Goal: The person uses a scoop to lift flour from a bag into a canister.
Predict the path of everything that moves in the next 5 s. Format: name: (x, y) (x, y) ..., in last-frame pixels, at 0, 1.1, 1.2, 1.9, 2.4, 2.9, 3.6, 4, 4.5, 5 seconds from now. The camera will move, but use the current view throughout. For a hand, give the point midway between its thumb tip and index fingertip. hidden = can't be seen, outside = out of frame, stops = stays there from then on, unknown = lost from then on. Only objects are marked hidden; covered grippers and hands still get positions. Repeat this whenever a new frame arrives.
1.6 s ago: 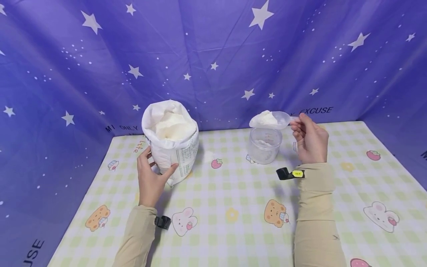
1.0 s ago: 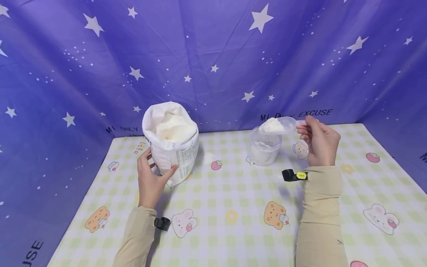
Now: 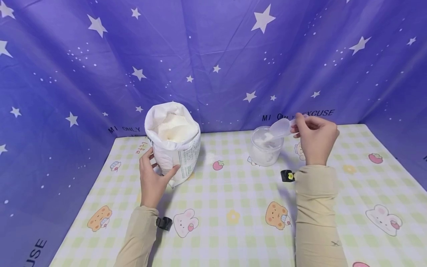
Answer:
translucent plastic scoop: (283, 128) (261, 116) (256, 116) (213, 118) (203, 118) (196, 119) (187, 124) (181, 127) stops
right hand: (303, 115) (289, 111) (283, 111) (233, 111) (218, 108) (210, 111) (198, 114) (189, 119) (185, 120) (186, 121)

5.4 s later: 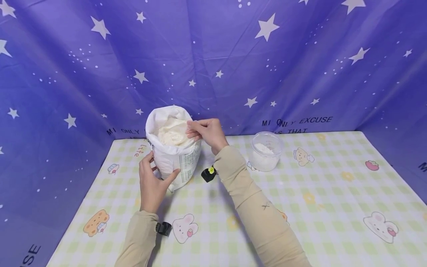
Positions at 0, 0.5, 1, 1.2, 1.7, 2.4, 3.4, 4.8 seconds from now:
translucent plastic scoop: (182, 131) (179, 133) (184, 132) (185, 132) (188, 133) (192, 130) (215, 132) (248, 129)
right hand: (192, 124) (186, 126) (195, 124) (199, 123) (206, 125) (213, 123) (239, 125) (276, 125)

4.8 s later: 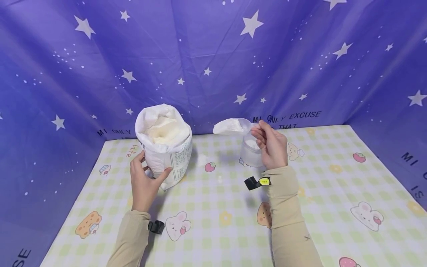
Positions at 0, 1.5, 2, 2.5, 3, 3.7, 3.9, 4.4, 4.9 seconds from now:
translucent plastic scoop: (238, 126) (270, 128) (276, 129) (278, 132) (274, 135) (272, 133) stops
right hand: (264, 121) (298, 123) (303, 124) (304, 123) (296, 125) (290, 121) (289, 120) stops

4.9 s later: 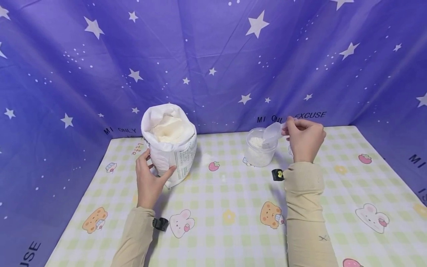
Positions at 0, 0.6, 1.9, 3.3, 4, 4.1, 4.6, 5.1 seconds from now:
translucent plastic scoop: (274, 132) (271, 126) (225, 111) (193, 114) (184, 114) (184, 114) (183, 115) (181, 117)
right hand: (294, 118) (294, 114) (246, 102) (208, 105) (196, 105) (195, 105) (195, 106) (192, 109)

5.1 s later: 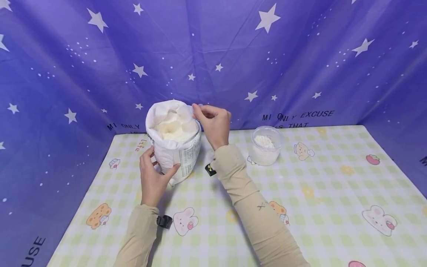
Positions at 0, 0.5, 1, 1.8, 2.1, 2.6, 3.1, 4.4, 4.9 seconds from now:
translucent plastic scoop: (187, 115) (179, 118) (176, 120) (174, 125) (174, 125) (183, 125) (184, 127) (205, 120) (218, 119)
right hand: (198, 107) (188, 108) (183, 113) (179, 123) (181, 121) (195, 116) (205, 116) (230, 112) (244, 113)

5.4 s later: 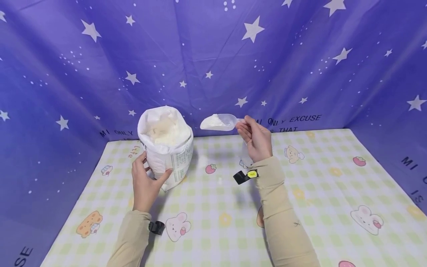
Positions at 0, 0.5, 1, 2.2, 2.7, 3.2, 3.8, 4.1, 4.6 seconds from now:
translucent plastic scoop: (223, 122) (238, 122) (250, 124) (274, 129) (276, 131) (276, 131) (277, 130) (278, 128) (263, 118)
right hand: (249, 117) (264, 118) (276, 118) (298, 121) (298, 118) (294, 117) (295, 115) (297, 114) (284, 107)

